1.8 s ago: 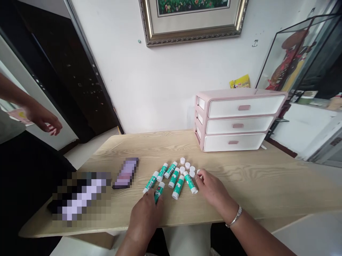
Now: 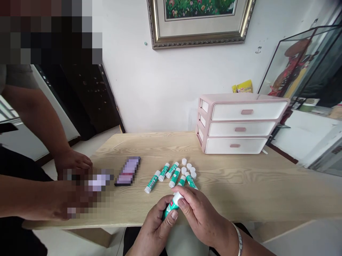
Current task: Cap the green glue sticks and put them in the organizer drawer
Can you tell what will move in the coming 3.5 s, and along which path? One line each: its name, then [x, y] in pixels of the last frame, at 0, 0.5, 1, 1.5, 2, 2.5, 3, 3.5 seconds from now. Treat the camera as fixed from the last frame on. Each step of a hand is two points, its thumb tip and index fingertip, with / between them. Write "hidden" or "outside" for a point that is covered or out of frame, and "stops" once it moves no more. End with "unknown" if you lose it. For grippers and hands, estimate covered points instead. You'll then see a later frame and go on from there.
green glue stick: [172, 207] [172, 212] [156, 208] [160, 191] [159, 189] [158, 193] stops
green glue stick: [191, 182] [191, 182] [191, 182] [192, 181] [194, 182] [182, 193] [176, 197] [180, 198]
white glue stick cap: [178, 198] [173, 207] [156, 199] [163, 186] stops
white glue stick cap: [193, 175] [193, 175] [193, 175] [193, 175] [193, 175] [193, 175] [194, 174] [187, 187]
left hand: [177, 210]/[179, 201] [175, 201]/[174, 221] [154, 194]/[159, 216] [160, 191]/[158, 192] [161, 191]/[158, 189] [186, 192]/[189, 196] [182, 198]/[183, 199] [186, 203]/[188, 195]
right hand: [179, 202]/[169, 191] [176, 224]/[172, 194] [198, 187]/[192, 182] [193, 186]/[194, 185] [195, 187]/[197, 190] [184, 207]/[181, 206] [191, 176]/[193, 174] [187, 184]/[185, 184]

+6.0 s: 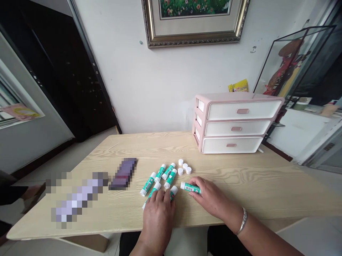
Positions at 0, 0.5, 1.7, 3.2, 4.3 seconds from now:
green glue stick: [191, 188] [176, 197] [174, 199] [154, 195] [147, 198]
white glue stick cap: [174, 190] hidden hidden [179, 200] [179, 200]
white glue stick cap: [189, 170] [189, 171] [181, 193] [156, 188] hidden
left hand: [170, 200]/[172, 189] [176, 202]/[178, 188] [178, 194]/[182, 208] [152, 199]/[152, 192] [171, 178]/[170, 177]
right hand: [192, 193]/[188, 188] [186, 176]/[186, 174] [179, 200]/[173, 191] [181, 175]/[178, 171] [185, 168]/[185, 169]

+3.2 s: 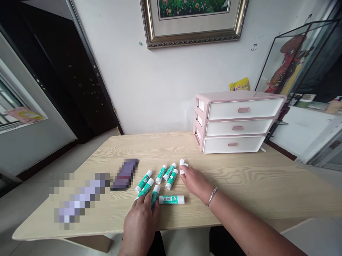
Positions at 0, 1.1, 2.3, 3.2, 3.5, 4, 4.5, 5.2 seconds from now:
green glue stick: [155, 196] [144, 198] stops
green glue stick: [172, 179] [175, 175] [170, 207] [162, 210] [170, 181] [170, 184] stops
green glue stick: [170, 171] [170, 171] [170, 171] [170, 171] [170, 171] [170, 171] [169, 162] [176, 184]
white glue stick cap: [157, 188] hidden [147, 187] stops
white glue stick cap: [182, 171] [189, 171] [171, 200] [161, 200] [174, 176] stops
white glue stick cap: [185, 166] [185, 166] [185, 166] [185, 166] [185, 166] [185, 165] [188, 166] [184, 177]
left hand: [154, 199]/[154, 193] [172, 179]/[171, 178] [173, 192]/[179, 211] [160, 187]/[167, 212] [173, 179]/[168, 184] [173, 176]/[166, 178] [168, 168]/[167, 167] [178, 192]/[177, 188]
right hand: [182, 175]/[180, 171] [186, 169]/[187, 169] [176, 209]/[171, 194] [200, 177]/[193, 176] [192, 171]/[189, 170] [185, 166]/[186, 165] [188, 167]/[188, 168] [187, 178]/[182, 173]

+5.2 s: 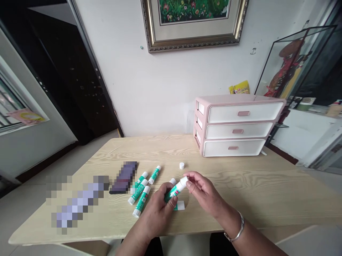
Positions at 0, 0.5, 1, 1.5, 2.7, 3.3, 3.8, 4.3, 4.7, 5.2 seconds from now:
green glue stick: [176, 190] [173, 202] [172, 210] [164, 211] [172, 189] stops
green glue stick: [154, 175] [154, 175] [154, 175] [154, 175] [157, 169] [159, 168] [168, 191] [172, 207] [167, 214] [161, 223]
white glue stick cap: [184, 181] [181, 195] [176, 208] [164, 203] [176, 179] stops
white glue stick cap: [182, 166] [182, 166] [182, 166] [182, 166] [182, 165] [181, 166] [187, 174] [179, 200] [172, 216] [159, 213]
left hand: [177, 196]/[177, 192] [177, 207]/[178, 198] [178, 203]/[181, 218] [164, 197]/[165, 218] [164, 173]/[160, 172] [160, 168]/[160, 165] [172, 191]/[172, 183] [172, 207]/[178, 204] [173, 209]/[178, 224] [154, 207]/[163, 230]
right hand: [187, 182]/[182, 177] [185, 195]/[180, 190] [177, 217]/[170, 198] [185, 203]/[180, 192] [183, 167]/[183, 163] [181, 168]/[180, 167] [188, 175]/[184, 173] [181, 204]/[174, 193] [172, 226]/[162, 207] [173, 220]/[168, 203]

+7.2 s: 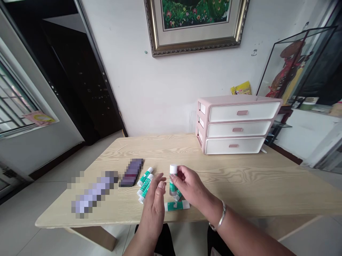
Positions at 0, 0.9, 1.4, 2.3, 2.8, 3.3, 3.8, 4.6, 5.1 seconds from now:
green glue stick: [173, 181] [166, 178] stops
white glue stick cap: [174, 169] [163, 172] stops
left hand: [161, 182]/[164, 175] [177, 208]/[174, 194] [177, 208]/[174, 193] [179, 209]/[175, 193] [179, 210]/[176, 194] [179, 210]/[176, 192] [176, 205]/[173, 189] [173, 202]/[169, 188] [174, 205]/[171, 189]
right hand: [171, 173]/[171, 173] [171, 167]/[172, 168] [228, 145]/[227, 147] unknown

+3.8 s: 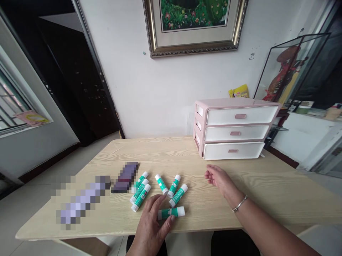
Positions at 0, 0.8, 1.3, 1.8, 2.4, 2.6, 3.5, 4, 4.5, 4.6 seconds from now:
white drawer with pink handle: [233, 151] [233, 151] [233, 150] [233, 150] [232, 150] [233, 150] [242, 160] [244, 165] stops
left hand: [171, 214]/[168, 196] [168, 210]/[164, 195] [169, 213]/[166, 196] [170, 215]/[168, 198] [170, 214]/[169, 197] [171, 214]/[169, 197] [172, 214]/[172, 195] [172, 216]/[170, 184] [171, 221]/[170, 185] [172, 219]/[173, 188]
right hand: [205, 167]/[207, 166] [223, 152]/[221, 153] [228, 149]/[226, 151] unknown

